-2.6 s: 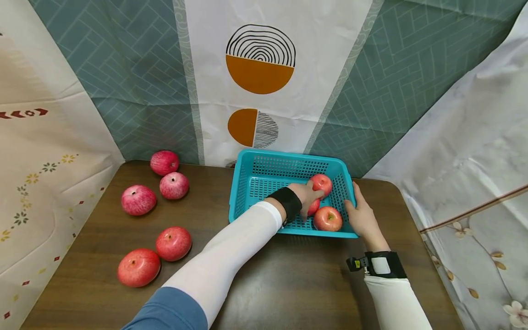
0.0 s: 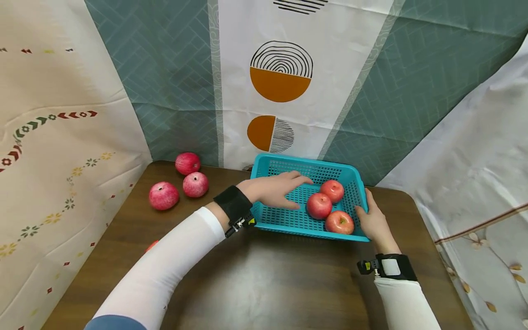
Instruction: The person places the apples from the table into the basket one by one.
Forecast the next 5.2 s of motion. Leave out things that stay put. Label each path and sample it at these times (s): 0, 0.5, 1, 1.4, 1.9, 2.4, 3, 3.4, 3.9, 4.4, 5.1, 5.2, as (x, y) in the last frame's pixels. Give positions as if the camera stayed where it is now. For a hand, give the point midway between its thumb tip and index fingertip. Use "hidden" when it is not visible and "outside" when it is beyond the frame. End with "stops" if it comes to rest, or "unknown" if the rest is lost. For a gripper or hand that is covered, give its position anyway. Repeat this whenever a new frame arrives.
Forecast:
red apple: (195, 236) (195, 236) (195, 236) (195, 236) (194, 237) (194, 237) (195, 237) (196, 235) (205, 226) (225, 217) (276, 211) (283, 211)
left hand: (306, 198) (258, 210) (208, 228) (199, 236) (204, 244) (200, 244) (201, 244) (202, 241) (212, 230) (231, 221) (284, 215) (291, 216)

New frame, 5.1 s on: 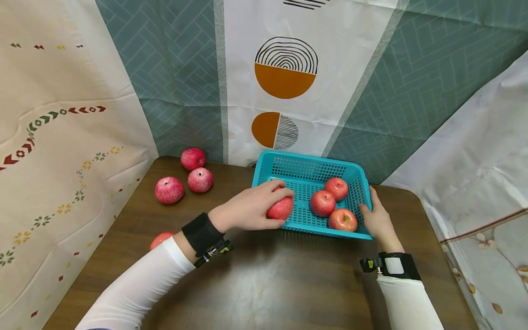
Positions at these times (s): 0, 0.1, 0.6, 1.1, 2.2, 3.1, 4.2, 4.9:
red apple: (279, 207) (286, 207) (307, 208) (310, 208) (309, 214) stops
left hand: (287, 211) (294, 212) (316, 214) (320, 211) (319, 222) (320, 222) (322, 220) (318, 211)

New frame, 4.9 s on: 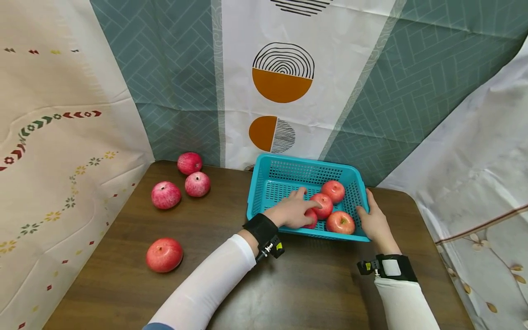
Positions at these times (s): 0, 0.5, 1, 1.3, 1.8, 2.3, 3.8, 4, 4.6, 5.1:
left hand: (316, 214) (309, 210) (294, 210) (286, 211) (269, 213) (226, 225) (181, 263) (178, 264) stops

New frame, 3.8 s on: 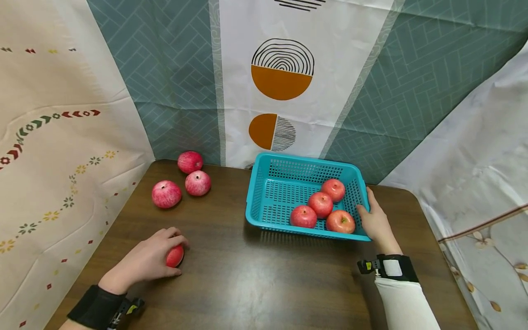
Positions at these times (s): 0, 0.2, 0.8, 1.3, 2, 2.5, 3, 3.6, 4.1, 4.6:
red apple: (167, 253) (167, 253) (167, 253) (168, 253) (190, 240) (206, 225) (234, 206) (262, 190) (284, 185) (293, 182)
left hand: (181, 262) (178, 263) (176, 260) (176, 260) (197, 243) (213, 227) (242, 214) (267, 198) (289, 192) (298, 185)

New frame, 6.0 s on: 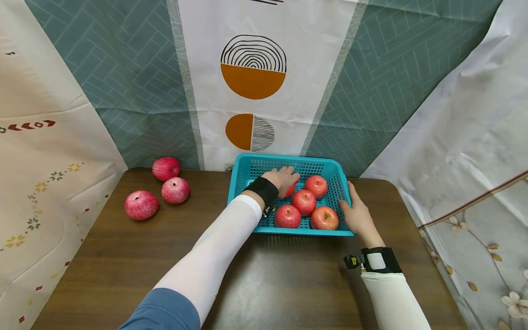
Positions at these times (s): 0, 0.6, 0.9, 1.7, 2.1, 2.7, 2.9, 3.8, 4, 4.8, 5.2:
left hand: (288, 188) (290, 186) (293, 186) (294, 188) (294, 189) (294, 187) (293, 187) (290, 181) (280, 178) (171, 195) (149, 196)

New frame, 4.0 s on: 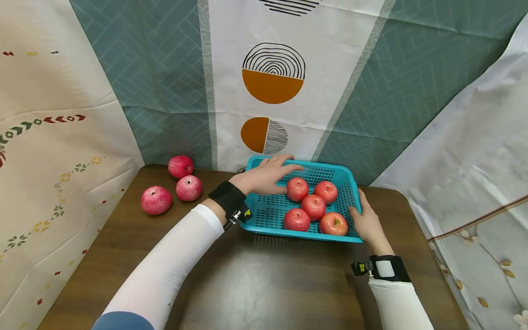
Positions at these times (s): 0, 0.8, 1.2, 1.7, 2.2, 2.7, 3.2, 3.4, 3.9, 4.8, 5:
mottled pink-red apple: (156, 200) (156, 200) (156, 200) (157, 197) (157, 197) (158, 197) (158, 198) (158, 198) (158, 199) (165, 185) (183, 185)
left hand: (293, 181) (188, 192) (166, 192) (169, 193) (167, 197) (166, 198) (165, 200) (165, 199) (162, 199) (168, 183) (188, 183)

